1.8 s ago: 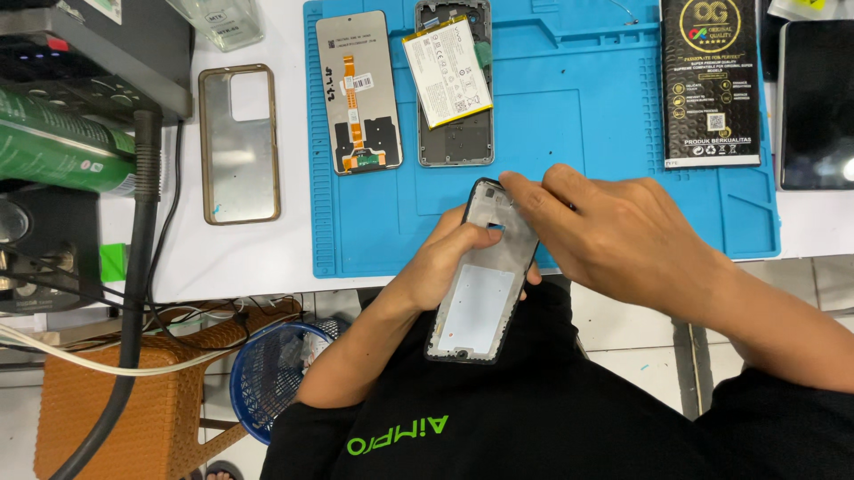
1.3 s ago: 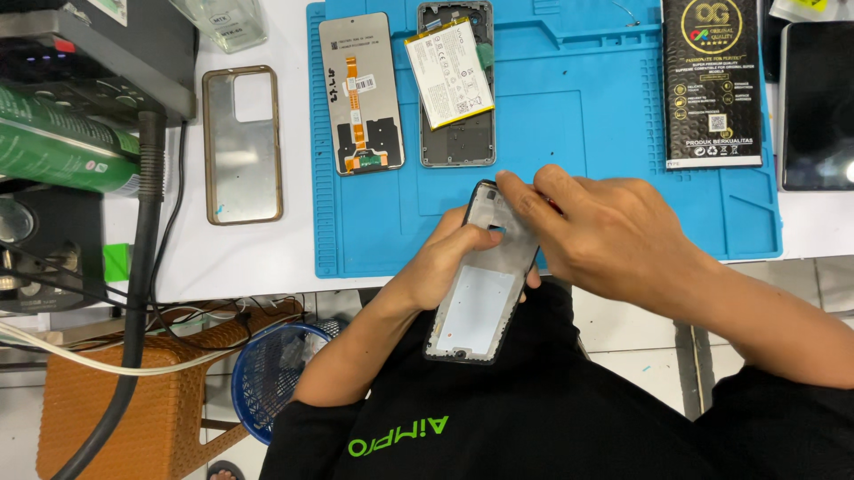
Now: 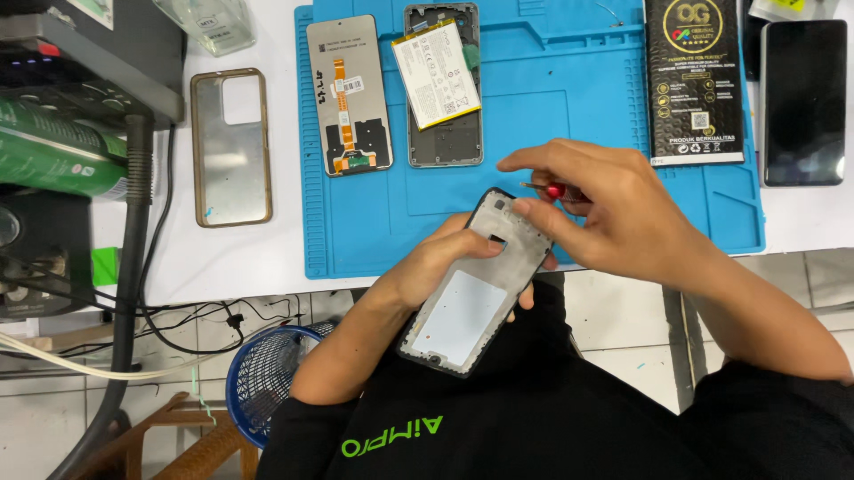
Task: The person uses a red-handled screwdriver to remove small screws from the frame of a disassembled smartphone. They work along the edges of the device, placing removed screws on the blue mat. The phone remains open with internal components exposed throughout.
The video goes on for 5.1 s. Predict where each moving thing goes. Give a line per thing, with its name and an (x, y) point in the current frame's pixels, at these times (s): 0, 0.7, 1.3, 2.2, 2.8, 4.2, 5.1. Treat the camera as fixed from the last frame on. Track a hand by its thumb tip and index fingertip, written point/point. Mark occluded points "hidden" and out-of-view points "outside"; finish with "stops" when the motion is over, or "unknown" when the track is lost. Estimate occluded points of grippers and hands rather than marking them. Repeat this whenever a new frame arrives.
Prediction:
smartphone mid-frame with black rim: (476, 281) (462, 198) (412, 209) (412, 213) (409, 209) (403, 206) (401, 204)
red-handled screwdriver: (555, 191) (611, 201) hidden hidden hidden hidden hidden
left hand: (503, 257)/(548, 268) (294, 308)/(340, 126) (414, 212)/(325, 160) (410, 225)/(335, 167) (407, 222)/(334, 161) (406, 218)/(333, 154) (401, 213)/(334, 153)
right hand: (515, 211)/(504, 180) (575, 180)/(587, 181) (528, 242)/(498, 204) (521, 231)/(494, 192) (519, 228)/(490, 190) (546, 220)/(495, 190) (537, 220)/(493, 187)

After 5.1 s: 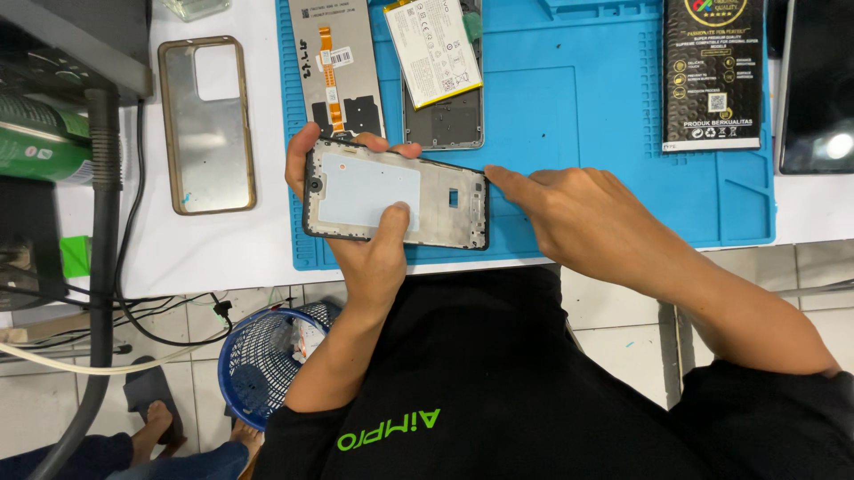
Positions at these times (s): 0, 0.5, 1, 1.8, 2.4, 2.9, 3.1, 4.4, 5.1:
smartphone mid-frame with black rim: (396, 197) (398, 206) (393, 211) (398, 220) (397, 192) stops
red-handled screwdriver: hidden (534, 169) (498, 199) (540, 185) (523, 198) hidden hidden hidden hidden
left hand: (396, 206)/(320, 139) (400, 219)/(315, 141) (394, 219)/(306, 145) (394, 229)/(307, 151) (403, 196)/(320, 133) stops
right hand: (541, 211)/(494, 175) (494, 206)/(495, 194) (538, 181)/(516, 202) (512, 207)/(519, 227) (535, 214)/(509, 186) (537, 224)/(499, 178) (535, 226)/(499, 178) (525, 217)/(501, 178) (518, 212)/(492, 173)

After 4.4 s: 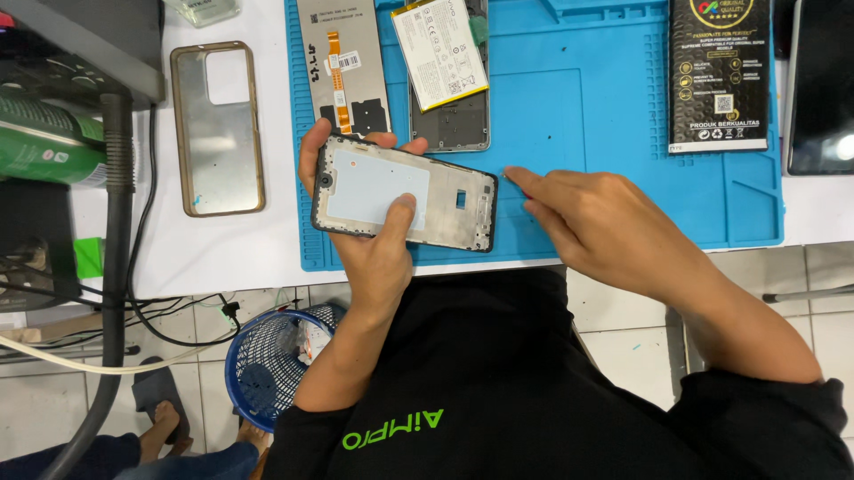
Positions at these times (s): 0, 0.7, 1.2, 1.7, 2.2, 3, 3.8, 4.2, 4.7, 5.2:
right hand: (532, 218)/(508, 179) (525, 213)/(499, 174) (522, 203)/(496, 182) (538, 205)/(515, 193) (504, 204)/(505, 184) (511, 207)/(506, 188) (481, 199)/(500, 193) (478, 198)/(504, 195) (481, 198)/(503, 194) (513, 179)/(496, 171)

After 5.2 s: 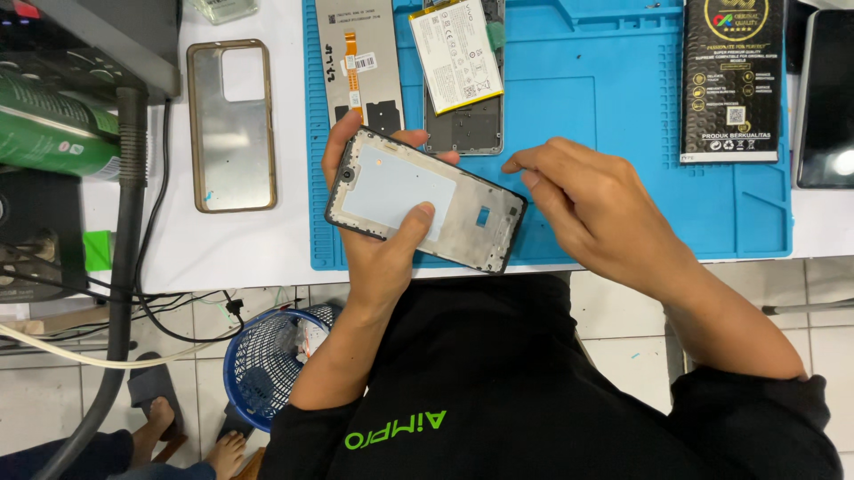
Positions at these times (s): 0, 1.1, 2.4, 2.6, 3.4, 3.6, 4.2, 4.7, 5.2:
red-handled screwdriver: hidden (611, 166) (566, 207) (565, 209) (646, 169) (653, 165) (639, 173) (628, 178) (595, 183)
thin dark adhesive strip: hidden hidden hidden hidden (581, 176) (588, 184) (552, 169) (611, 123) (611, 123)
left hand: (431, 207)/(360, 128) (437, 228)/(376, 148) (447, 228)/(387, 148) (445, 228)/(386, 145) (440, 216)/(381, 136) stops
right hand: (529, 184)/(511, 177) (562, 177)/(541, 137) (490, 197)/(500, 207) (493, 198)/(507, 224) (614, 165)/(606, 175) (609, 148)/(623, 172) (582, 172)/(567, 170) (561, 180)/(598, 155) (520, 209)/(521, 211)

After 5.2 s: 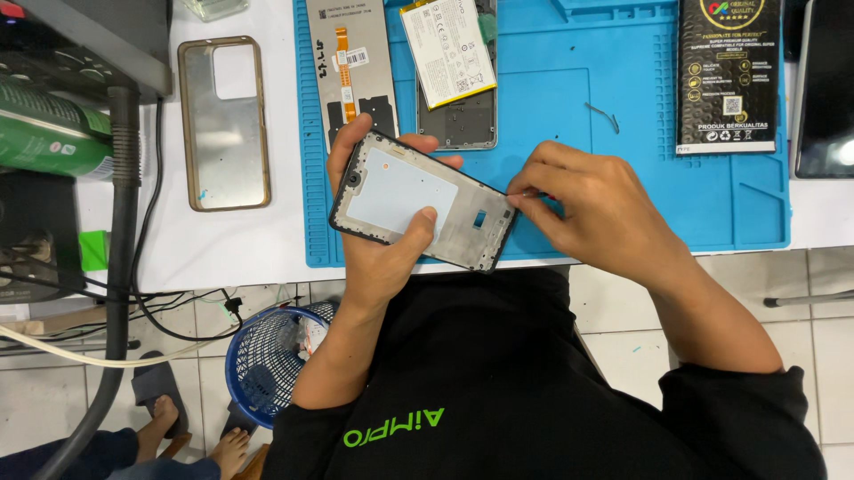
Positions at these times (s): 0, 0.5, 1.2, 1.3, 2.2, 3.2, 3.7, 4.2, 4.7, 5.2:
smartphone mid-frame with black rim: (423, 203) (423, 201) (423, 199) (422, 200) (421, 201) (421, 203) (419, 203) (419, 202) (422, 217) (437, 226)
red-handled screwdriver: (589, 176) (556, 182) hidden hidden hidden hidden hidden (496, 205) (545, 211) (614, 220)
left hand: (434, 213)/(371, 132) (432, 212)/(370, 129) (435, 210)/(373, 129) (432, 211)/(373, 129) (431, 207)/(371, 125) (428, 209)/(364, 130) (427, 208)/(363, 130) (426, 208)/(362, 128) (417, 224)/(325, 130) (434, 234)/(348, 138)
right hand: (515, 203)/(515, 206) (544, 206)/(530, 159) (528, 237)/(512, 199) (524, 232)/(515, 202) (547, 238)/(515, 201) (539, 238)/(520, 189) (534, 243)/(506, 193) (508, 221)/(504, 201) (579, 221)/(566, 218) (555, 223)/(537, 214)

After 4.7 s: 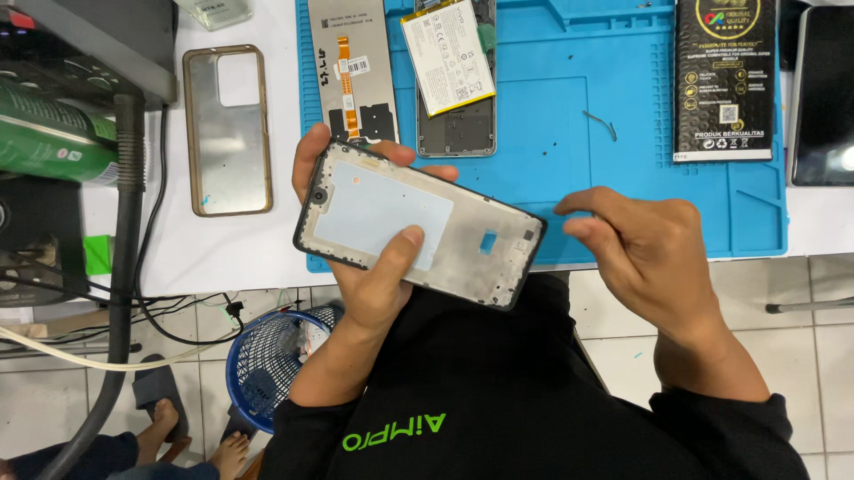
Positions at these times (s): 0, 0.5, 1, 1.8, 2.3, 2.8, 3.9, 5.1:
smartphone mid-frame with black rim: (419, 225) (434, 234) (424, 222) (425, 205) stops
red-handled screwdriver: (541, 219) (608, 228) (589, 213) hidden hidden hidden hidden hidden
left hand: (414, 232)/(325, 142) (430, 243)/(347, 149) (423, 226)/(338, 141) (436, 210)/(379, 135) stops
right hand: (575, 229)/(562, 226) (550, 231)/(533, 222) (540, 212)/(528, 203) (536, 224)/(505, 198) (525, 220)/(510, 204) (549, 223)/(510, 200) (518, 216)/(511, 208) (510, 217)/(510, 207)

